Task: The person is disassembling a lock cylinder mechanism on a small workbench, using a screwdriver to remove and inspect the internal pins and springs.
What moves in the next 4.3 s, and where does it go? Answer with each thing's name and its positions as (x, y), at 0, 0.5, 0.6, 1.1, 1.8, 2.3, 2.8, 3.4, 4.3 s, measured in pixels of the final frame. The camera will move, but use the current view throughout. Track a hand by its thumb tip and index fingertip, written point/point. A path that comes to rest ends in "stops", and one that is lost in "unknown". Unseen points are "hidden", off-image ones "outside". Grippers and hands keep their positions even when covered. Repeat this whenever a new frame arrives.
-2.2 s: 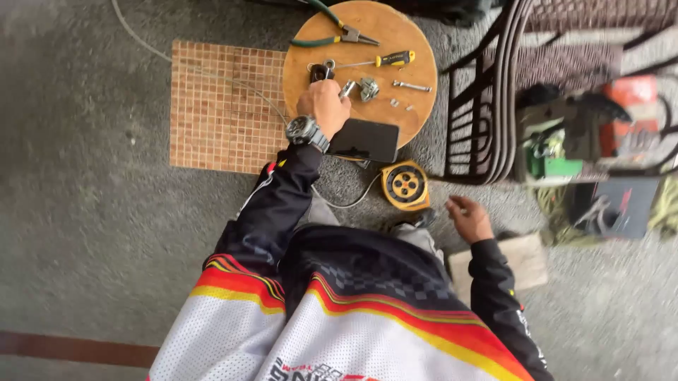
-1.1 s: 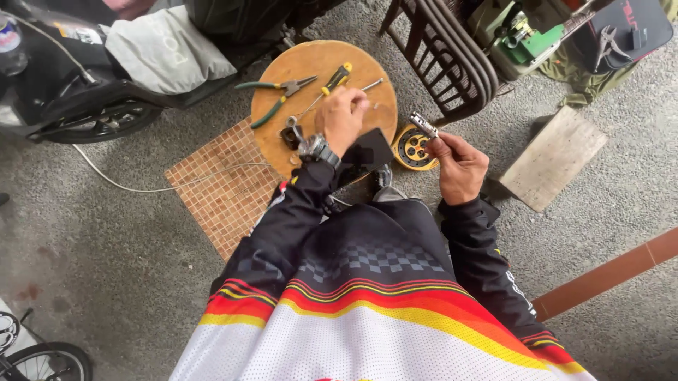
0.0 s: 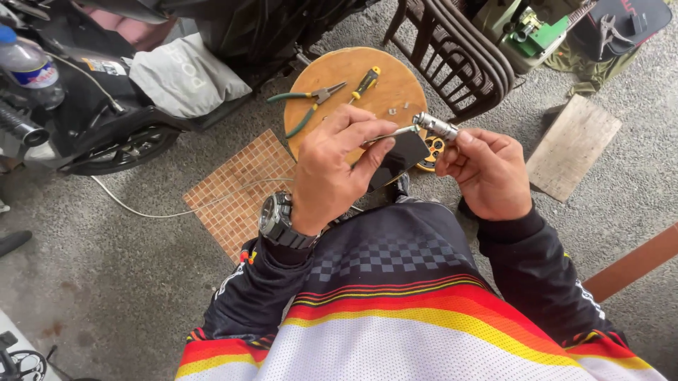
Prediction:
silver lock cylinder: (438, 127) (428, 130) (431, 126) (466, 120) (482, 168) (485, 280) (626, 316) outside (663, 178)
long metal shaft: (390, 134) (376, 139) (381, 137) (444, 118) (413, 162) (430, 273) (555, 277) outside (602, 152)
left hand: (393, 137)/(397, 125) (388, 145)/(385, 130) (395, 141)/(393, 130) (441, 114)/(450, 118) (450, 163)/(420, 141) (462, 295)/(452, 280) (599, 302)/(584, 287) outside (643, 166)/(632, 159)
right hand: (463, 136)/(450, 142) (452, 141)/(442, 148) (457, 136)/(446, 146) (490, 118)/(494, 140) (499, 163)/(516, 178) (500, 268)/(496, 281) (629, 324)/(627, 306) outside outside/(675, 168)

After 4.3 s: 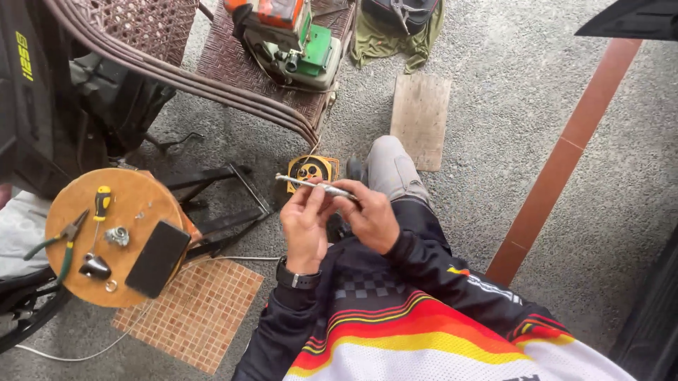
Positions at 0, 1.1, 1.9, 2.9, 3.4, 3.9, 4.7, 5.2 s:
silver lock cylinder: (337, 192) (327, 110) (281, 195) (314, 166) hidden hidden (246, 316) (187, 298)
long metal shaft: (300, 182) (299, 118) (254, 200) (301, 154) hidden hidden (215, 319) (156, 303)
small black box: hidden hidden hidden hidden hidden (421, 106) outside hidden
left hand: (320, 187)/(320, 180) (312, 110)/(314, 114) (268, 190)/(267, 191) (312, 157)/(318, 167) unknown
right hand: (334, 197)/(331, 183) (352, 57)/(369, 55) (341, 143)/(339, 141) (432, 67)/(437, 69) (415, 7)/outside (427, 97)/(427, 110) (289, 366)/(282, 354) unknown

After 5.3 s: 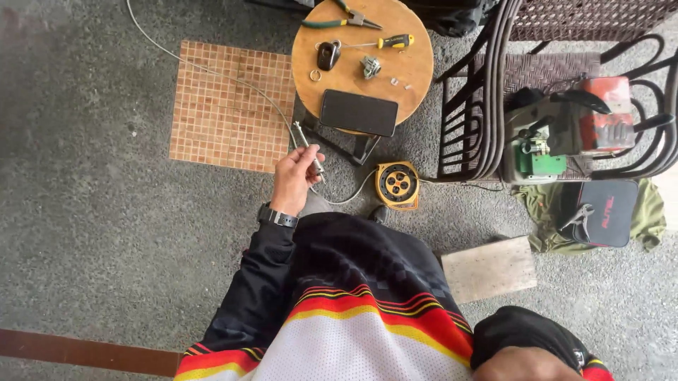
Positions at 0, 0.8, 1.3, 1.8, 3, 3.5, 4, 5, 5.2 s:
silver lock cylinder: (317, 164) (264, 103) (218, 129) (213, 136) (335, 113) (340, 102) (339, 111) (332, 90) (330, 95)
long metal shaft: (303, 138) (264, 77) (205, 107) hidden (306, 115) hidden hidden hidden hidden
small black box: hidden hidden hidden (327, 98) (412, 53) stops
thin metal key blade: hidden hidden hidden hidden hidden (338, 7) (333, 14) (371, 59) (366, 52)
left hand: (315, 148)/(317, 151) (267, 88)/(269, 92) (216, 117)/(218, 118) (204, 121)/(209, 124) (292, 99)/(323, 112) (337, 103)/(350, 105) (338, 111)/(347, 116) (326, 96)/(336, 91) (323, 101)/(334, 93)
right hand: outside (315, 341)/(308, 347) (272, 297)/(281, 307) (329, 110)/(342, 111) (347, 110)/(350, 107) (347, 94)/(349, 93) (345, 102)/(347, 99) (387, 96)/(389, 92) (386, 93)/(386, 89)

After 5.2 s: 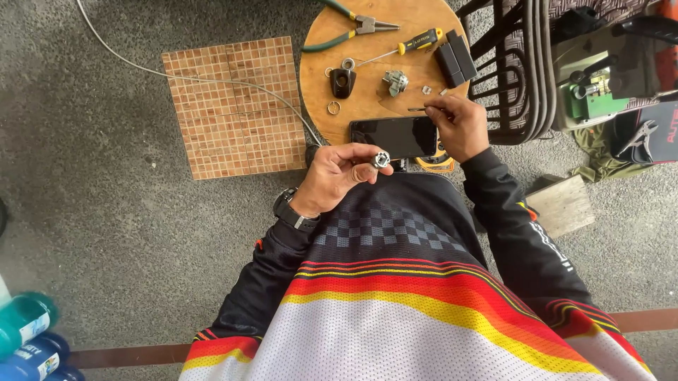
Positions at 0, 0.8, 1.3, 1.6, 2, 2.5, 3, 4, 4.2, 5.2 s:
silver lock cylinder: (381, 160) (395, 178) (380, 163) (377, 162) (379, 156) (373, 152) (368, 151) (369, 148) stops
small black box: (454, 59) (454, 59) (454, 59) (454, 59) (456, 57) (459, 52) (472, 39) outside stops
thin metal key blade: (417, 109) (418, 184) (452, 107) (427, 111) stops
left hand: (376, 171)/(384, 155) (389, 185)/(399, 170) (375, 175)/(383, 159) (370, 173)/(381, 156) (373, 167)/(384, 147) (366, 160)/(383, 141) (354, 155)/(377, 139) (387, 159)/(385, 150) (393, 151)/(383, 154) (393, 154)/(399, 142)
right hand: (428, 108)/(427, 104) (417, 175)/(421, 175) (461, 108)/(462, 103) (436, 110)/(438, 106) (445, 76)/(473, 41) (446, 71)/(470, 49) (470, 53)/(486, 36) (453, 33)/(450, 32) (435, 48)/(435, 41) (416, 83)/(418, 85)

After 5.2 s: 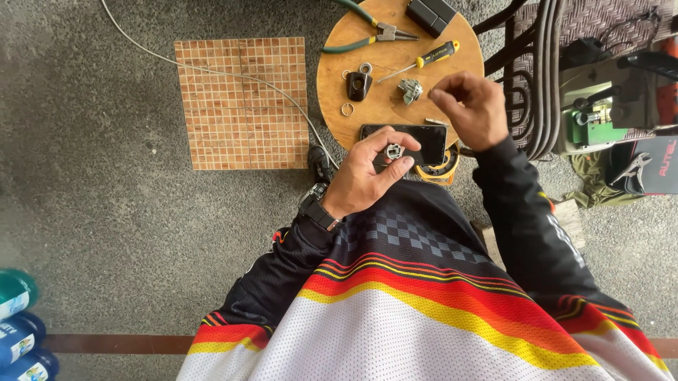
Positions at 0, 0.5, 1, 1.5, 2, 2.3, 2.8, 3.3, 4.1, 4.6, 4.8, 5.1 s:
silver lock cylinder: (393, 151) (411, 157) (415, 160) (417, 160) (412, 129) (420, 130) (424, 130) (424, 137) (393, 137) (391, 136) (396, 136) (399, 138)
left hand: (411, 159)/(418, 148) (431, 164)/(433, 151) (431, 166)/(421, 166) (430, 166)/(428, 160) (418, 138)/(427, 98) (424, 138)/(432, 104) (424, 140)/(433, 110) (426, 145)/(437, 118) (412, 153)/(419, 139) (409, 155)/(415, 133) (412, 154)/(421, 130) (416, 152)/(425, 131)
right hand: (434, 94)/(436, 96) (417, 153)/(421, 149) (423, 156)/(424, 150) (426, 152)/(425, 146) (426, 127)/(424, 131) (428, 134)/(428, 138) (430, 138)/(428, 140) (431, 143)/(431, 146) (473, 96)/(476, 91) (455, 106)/(457, 103) stops

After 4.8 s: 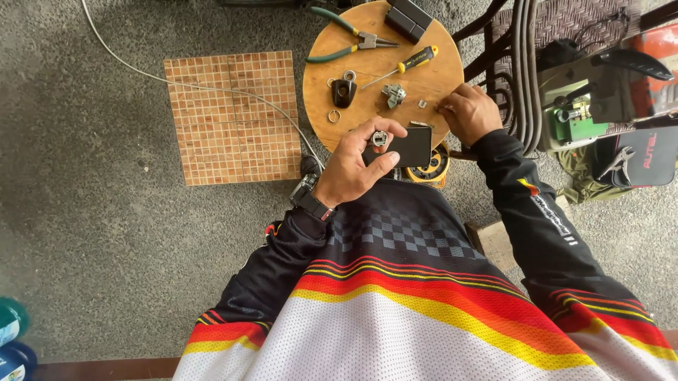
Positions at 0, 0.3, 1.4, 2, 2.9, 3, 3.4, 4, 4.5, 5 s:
silver lock cylinder: (379, 139) (382, 140) (401, 149) (399, 157) (415, 140) (414, 139) (414, 130) (415, 130) (414, 134) (413, 136)
tiny metal lock piece: (439, 107) (437, 107) (417, 139) (413, 149) (425, 132) (424, 130) hidden hidden hidden hidden
left hand: (396, 155)/(403, 131) (400, 153)/(407, 132) (417, 164)/(429, 140) (412, 169)/(428, 147) (414, 149)/(422, 115) (413, 148)/(420, 113) (410, 139)/(414, 112) (410, 136)/(419, 114) (410, 139)/(420, 115) (408, 144)/(418, 122)
right hand: (440, 111)/(443, 105) (436, 110)/(444, 107) (422, 137)/(424, 135) (418, 147)/(418, 144) (428, 142)/(432, 133) (431, 137)/(433, 132) (423, 133)/(426, 128) (416, 128)/(424, 124) (422, 130)/(420, 112) (420, 134)/(417, 120)

